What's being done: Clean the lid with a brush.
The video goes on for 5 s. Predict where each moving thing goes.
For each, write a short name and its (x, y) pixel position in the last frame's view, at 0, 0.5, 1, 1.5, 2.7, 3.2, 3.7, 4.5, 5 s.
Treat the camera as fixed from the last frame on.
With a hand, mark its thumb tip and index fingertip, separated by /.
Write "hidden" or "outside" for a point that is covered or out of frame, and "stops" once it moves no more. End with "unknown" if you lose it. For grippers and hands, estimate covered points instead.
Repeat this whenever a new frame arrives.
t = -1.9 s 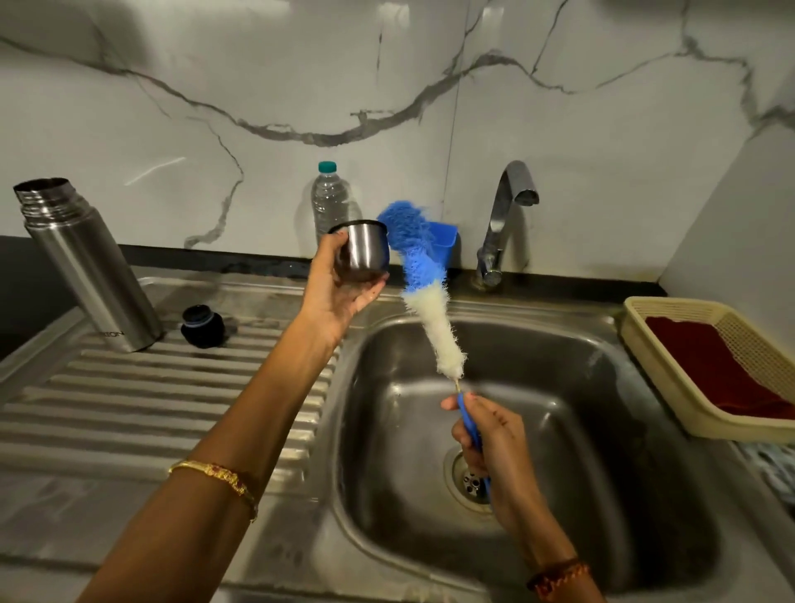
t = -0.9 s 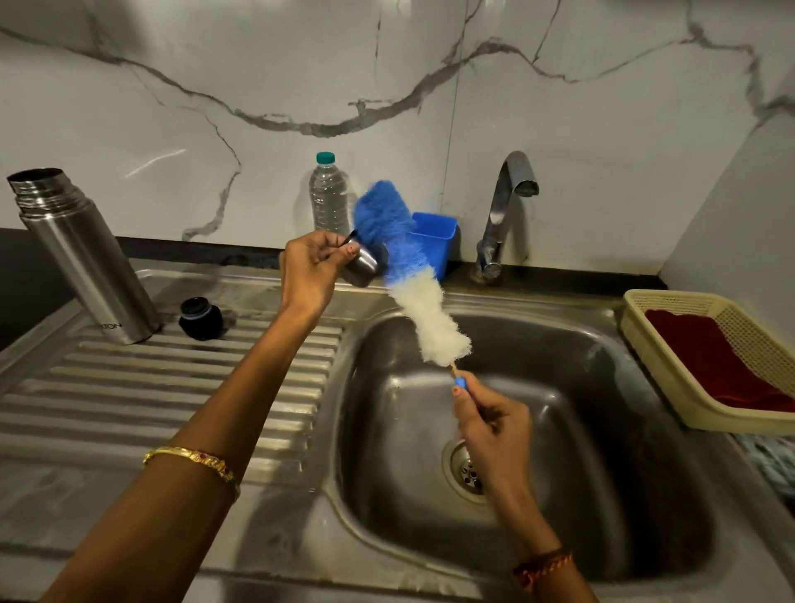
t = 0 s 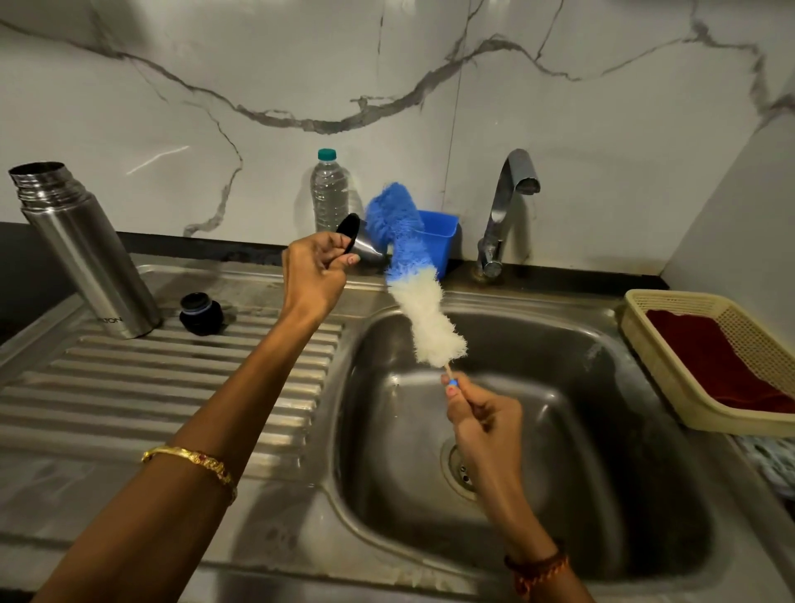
small steel cup lid: (361, 240) (364, 238) (368, 248) (372, 260) (389, 252) (386, 256) (383, 242) (379, 230) (369, 225)
blue and white bottle brush: (432, 331) (444, 333) (441, 333) (445, 331) (460, 333) (455, 329) (471, 335) (452, 340) (446, 338)
left hand: (352, 254)/(349, 238) (353, 250)/(352, 230) (355, 258)/(355, 238) (356, 259)/(357, 243) (375, 264)/(383, 262) (395, 256)/(393, 253) (376, 253)/(378, 254) (362, 243)/(365, 235) (357, 242)/(356, 236)
right hand: (450, 381)/(440, 393) (462, 379)/(446, 379) (462, 377)/(447, 375) (459, 378)/(451, 363) (477, 380)/(461, 376) (474, 383)/(477, 359) (479, 383)/(471, 369) (466, 382)/(456, 398) (455, 385)/(438, 391)

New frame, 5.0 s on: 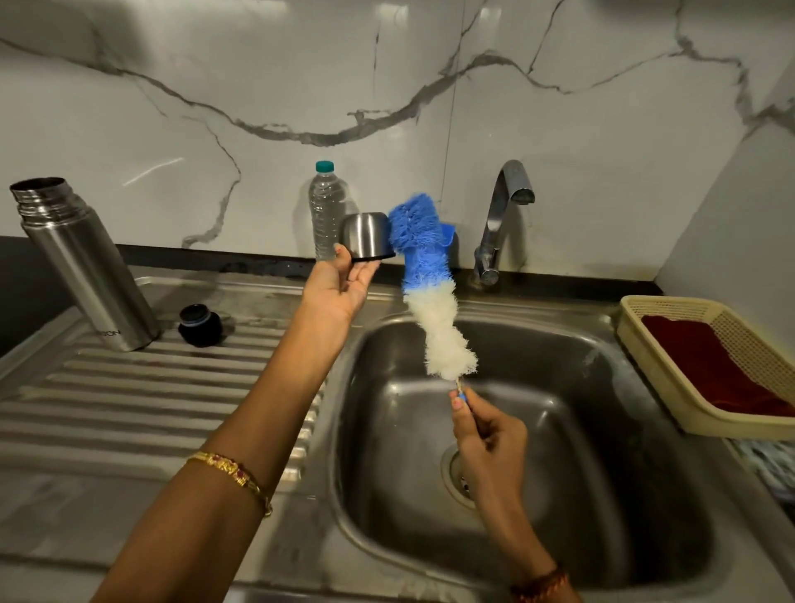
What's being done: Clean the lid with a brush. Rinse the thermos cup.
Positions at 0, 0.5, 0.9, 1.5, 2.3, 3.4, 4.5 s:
small steel cup lid: (368, 236) (358, 225) (391, 283) (282, 283) (256, 325) (238, 316) hidden
blue and white bottle brush: (445, 347) (446, 348) (458, 348) (415, 348) (394, 364) (471, 166) (450, 208)
left hand: (355, 253)/(355, 247) (350, 241)/(353, 232) (380, 279)/(383, 274) (271, 290)/(275, 282) (255, 333)/(263, 320) (274, 336)/(267, 320) (268, 325)/(268, 313)
right hand: (455, 394)/(438, 400) (455, 401)/(437, 420) (467, 391)/(462, 421) (424, 387)/(419, 412) (409, 390)/(407, 391) (497, 137)/(494, 137) (468, 182)/(443, 144)

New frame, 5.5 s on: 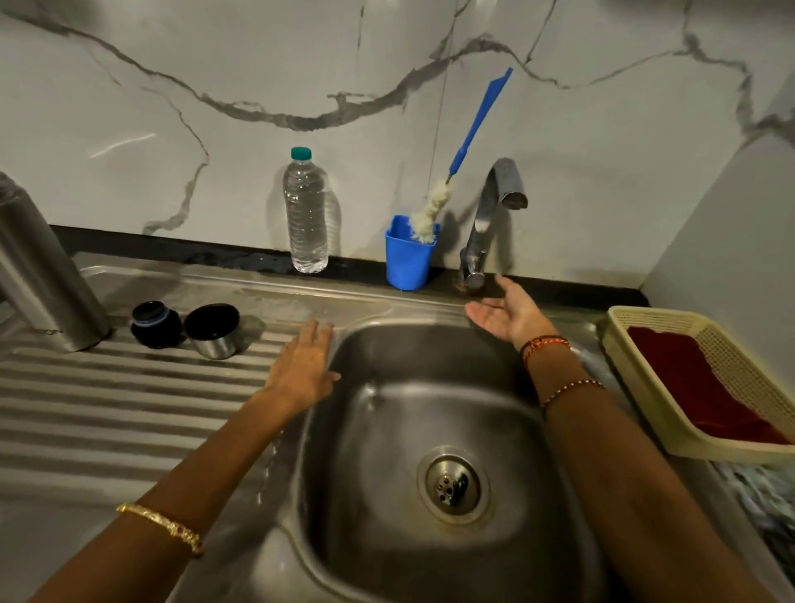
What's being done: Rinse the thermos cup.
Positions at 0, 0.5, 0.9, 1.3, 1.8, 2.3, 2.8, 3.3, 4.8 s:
steel thermos flask: (42, 267) (42, 267) (42, 267) (42, 267) (42, 267) (42, 267) (42, 267) (42, 267) (427, 325)
left hand: (340, 370)/(328, 318) (335, 375)/(332, 340) (334, 377)/(331, 339) (335, 375)/(333, 337) (335, 375)/(333, 336) (334, 374)/(333, 336) (320, 346)/(324, 311) (25, 293)/outside (371, 328)/(396, 353)
right hand: (492, 275)/(473, 301) (478, 262)/(470, 267) (473, 270)/(467, 271) (472, 271)/(466, 269) (469, 268)/(466, 268) (472, 273)/(466, 267) (492, 284)/(511, 274) outside/(18, 154) (469, 235)/(478, 234)

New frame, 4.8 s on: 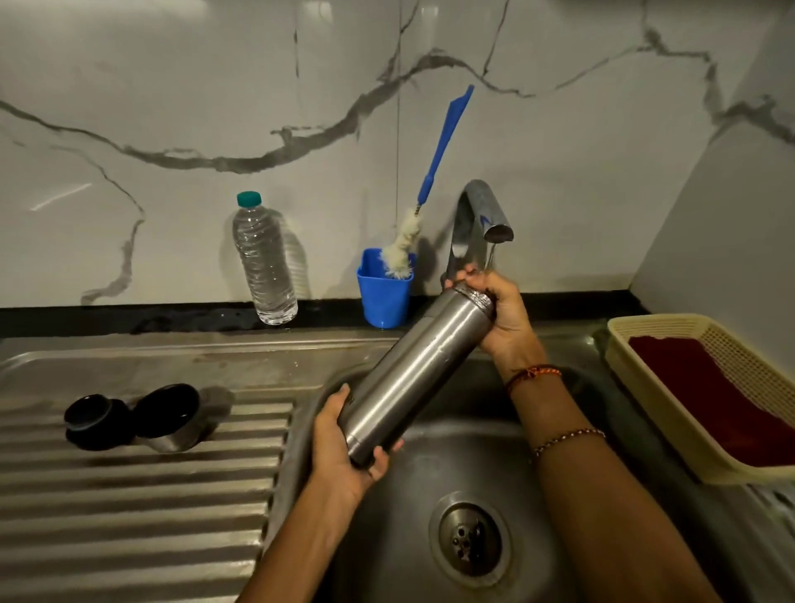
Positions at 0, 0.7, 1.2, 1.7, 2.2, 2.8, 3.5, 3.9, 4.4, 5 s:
steel thermos flask: (416, 373) (416, 372) (428, 375) (437, 376) (447, 371) (451, 354) (433, 372) (450, 363) (508, 383) (487, 377)
left hand: (354, 388)/(387, 412) (347, 365)/(359, 377) (353, 386)/(354, 385) (354, 383)/(364, 378) (359, 390)/(371, 387) (353, 390)/(371, 387) (355, 390)/(378, 389) (363, 379)/(369, 373) (526, 344)/(517, 321) (475, 335)/(476, 325)
right hand: (449, 273)/(459, 268) (468, 308)/(474, 308) (478, 304)/(479, 304) (402, 374)/(408, 343) (460, 324)/(461, 306) (392, 408)/(380, 361) (402, 345)/(405, 326) (508, 283)/(514, 276) (550, 394)/(516, 383) (535, 380)/(505, 371)

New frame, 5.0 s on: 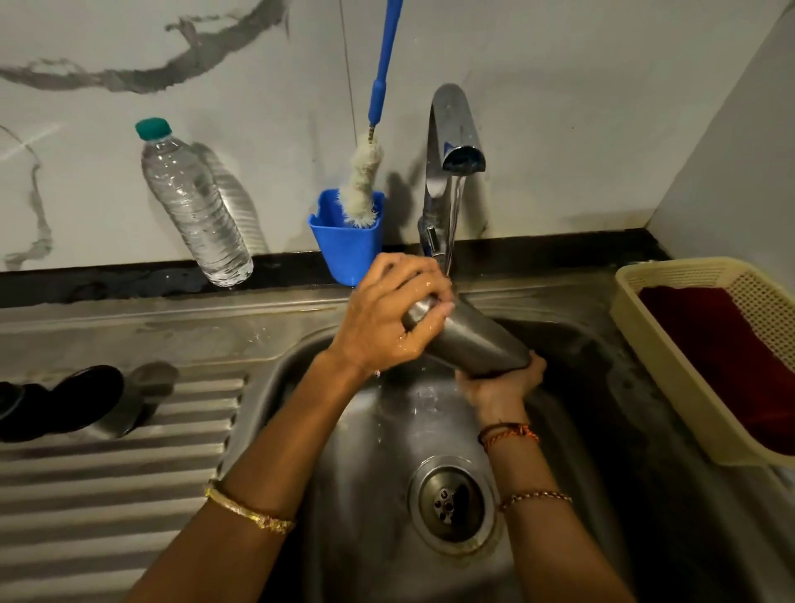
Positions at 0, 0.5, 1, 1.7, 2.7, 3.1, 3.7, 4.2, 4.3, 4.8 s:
steel thermos flask: (472, 338) (392, 347) (398, 354) (392, 362) (431, 378) (428, 372) (408, 362) (412, 437) (417, 400) (446, 425)
left hand: (446, 298)/(448, 286) (325, 341)/(342, 360) (346, 385)/(393, 411) (348, 402)/(392, 411) (376, 408)/(421, 433) (356, 412)/(407, 430) (343, 421)/(383, 421) (349, 417)/(385, 420) (348, 413)/(372, 418) (385, 397)/(371, 368)
right hand: (526, 342)/(492, 331) (452, 294)/(441, 261) (391, 262)/(394, 239) (362, 287)/(390, 250) (375, 356)/(430, 272) (396, 341)/(465, 273) (383, 327)/(454, 272) (384, 394)/(442, 337) (405, 368)/(475, 330) (510, 398)/(500, 406)

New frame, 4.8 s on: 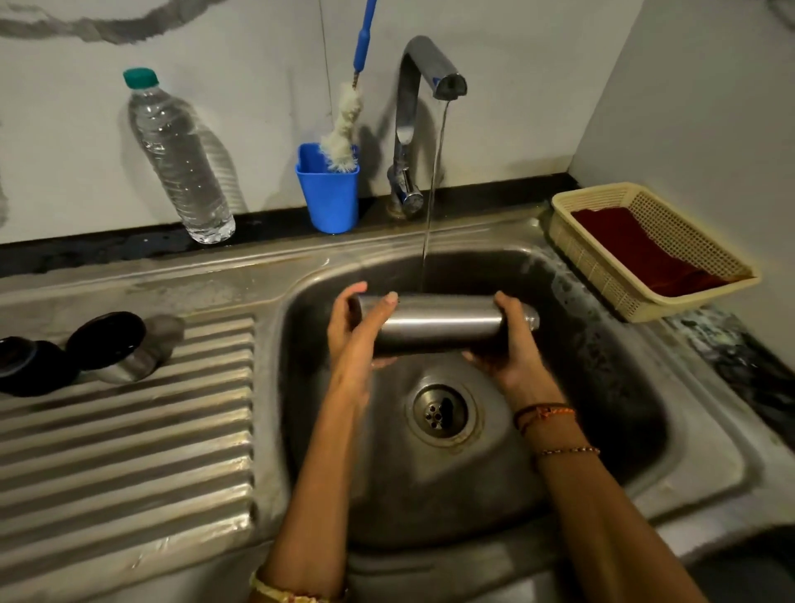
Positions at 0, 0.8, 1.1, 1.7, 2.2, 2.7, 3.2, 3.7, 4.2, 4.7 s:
steel thermos flask: (440, 323) (466, 279) (483, 278) (424, 291) (414, 278) (414, 274) (413, 285) (406, 324) (452, 309) (467, 290)
left hand: (393, 300)/(374, 285) (470, 192)/(438, 210) (512, 227)/(506, 207) (344, 284)/(349, 299) (386, 323)/(424, 341) (378, 313)/(409, 319) (385, 326)/(415, 330) (391, 355)/(419, 368) (395, 285)/(386, 297) (488, 227)/(457, 207)
right hand: (487, 295)/(477, 311) (509, 295)/(477, 311) (512, 297)/(462, 318) (476, 238)/(471, 244) (417, 213)/(383, 190) (401, 182)/(421, 174) (389, 193)/(418, 183) (376, 233)/(398, 221) (515, 274)/(522, 286) (487, 323)/(465, 328)

